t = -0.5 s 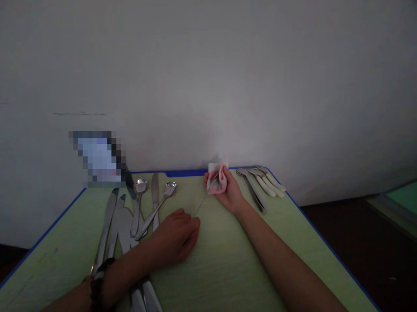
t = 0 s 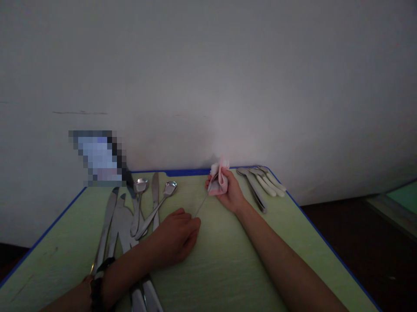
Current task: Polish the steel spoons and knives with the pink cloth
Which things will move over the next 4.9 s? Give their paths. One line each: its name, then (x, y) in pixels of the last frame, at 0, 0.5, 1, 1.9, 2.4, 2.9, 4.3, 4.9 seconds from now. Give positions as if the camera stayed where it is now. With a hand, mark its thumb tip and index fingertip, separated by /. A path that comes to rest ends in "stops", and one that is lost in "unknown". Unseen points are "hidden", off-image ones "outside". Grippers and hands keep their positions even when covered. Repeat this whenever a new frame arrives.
right hand: (221, 167)/(215, 172) (223, 170)/(219, 173) (213, 173)/(214, 174) stops

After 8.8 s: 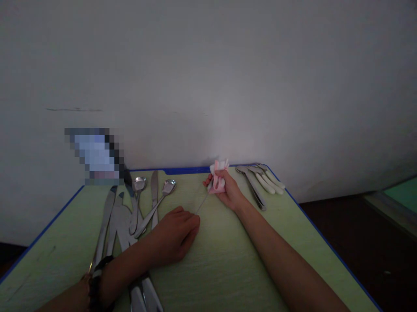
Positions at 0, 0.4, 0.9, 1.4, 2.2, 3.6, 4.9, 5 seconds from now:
long steel spoon: (202, 204) (202, 204) (202, 204) (205, 196) (201, 183) (203, 185) (209, 186) (210, 184)
left hand: (196, 228)/(193, 237) (196, 228)/(193, 237) (197, 228)/(193, 236) (196, 219)/(197, 219) (190, 200)/(197, 200) (193, 204)/(198, 202) (197, 215)/(195, 227) (195, 210)/(196, 223)
right hand: (215, 171)/(213, 172) (215, 171)/(213, 173) (213, 170)/(212, 174) (226, 161)/(214, 171) (234, 163)/(224, 160) (215, 167)/(210, 171) (219, 163)/(217, 162) (221, 163)/(218, 161)

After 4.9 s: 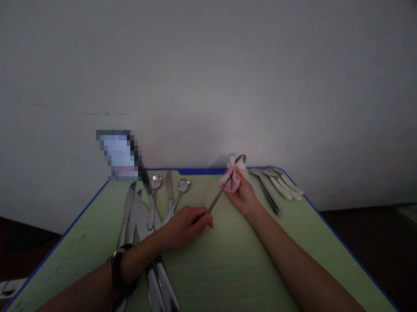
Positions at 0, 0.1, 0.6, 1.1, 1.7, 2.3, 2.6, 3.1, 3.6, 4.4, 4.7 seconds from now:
long steel spoon: (223, 188) (225, 186) (222, 185) (221, 187) (221, 182) (220, 180) (220, 186) (220, 184) (221, 181) stops
pink cloth: (232, 175) (232, 175) (229, 177) (229, 177) (225, 178) (223, 179) (229, 174) (225, 178) (224, 179) (222, 183) (222, 183)
left hand: (211, 217)/(209, 229) (210, 212)/(210, 225) (210, 206)/(203, 220) (211, 210)/(202, 223) (211, 211)/(206, 222) (210, 206)/(208, 220) (210, 210)/(206, 225) (211, 212)/(211, 222) (210, 207)/(206, 218) (210, 204)/(209, 216) (209, 203)/(209, 217)
right hand: (233, 166)/(231, 164) (235, 165)/(233, 164) (231, 169)/(225, 169) (230, 167)/(226, 167) (225, 172)/(219, 176) (223, 175)/(218, 178) (231, 167)/(227, 168) (227, 171)/(222, 173) (224, 174)/(218, 179) (222, 178)/(216, 183) (221, 180)/(215, 185)

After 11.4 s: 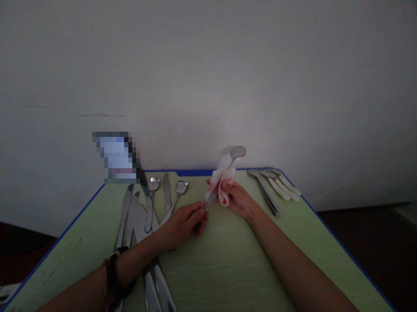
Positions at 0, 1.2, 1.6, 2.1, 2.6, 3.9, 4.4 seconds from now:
long steel spoon: (221, 179) (219, 182) (218, 177) (215, 176) (214, 175) (213, 189) (222, 196)
pink cloth: (221, 185) (219, 187) (213, 194) (209, 195) (209, 191) (229, 181) (221, 176)
left hand: (208, 208)/(205, 221) (210, 213)/(206, 223) (209, 210)/(205, 220) (208, 205)/(204, 216) (206, 202)/(204, 216) (203, 207)/(197, 222) (208, 221)/(207, 225)
right hand: (222, 184)/(212, 183) (218, 186)/(212, 192) (210, 198)/(207, 204) (206, 199)/(203, 202) (207, 190)/(205, 194) (225, 176)/(229, 170) (210, 203)/(210, 214)

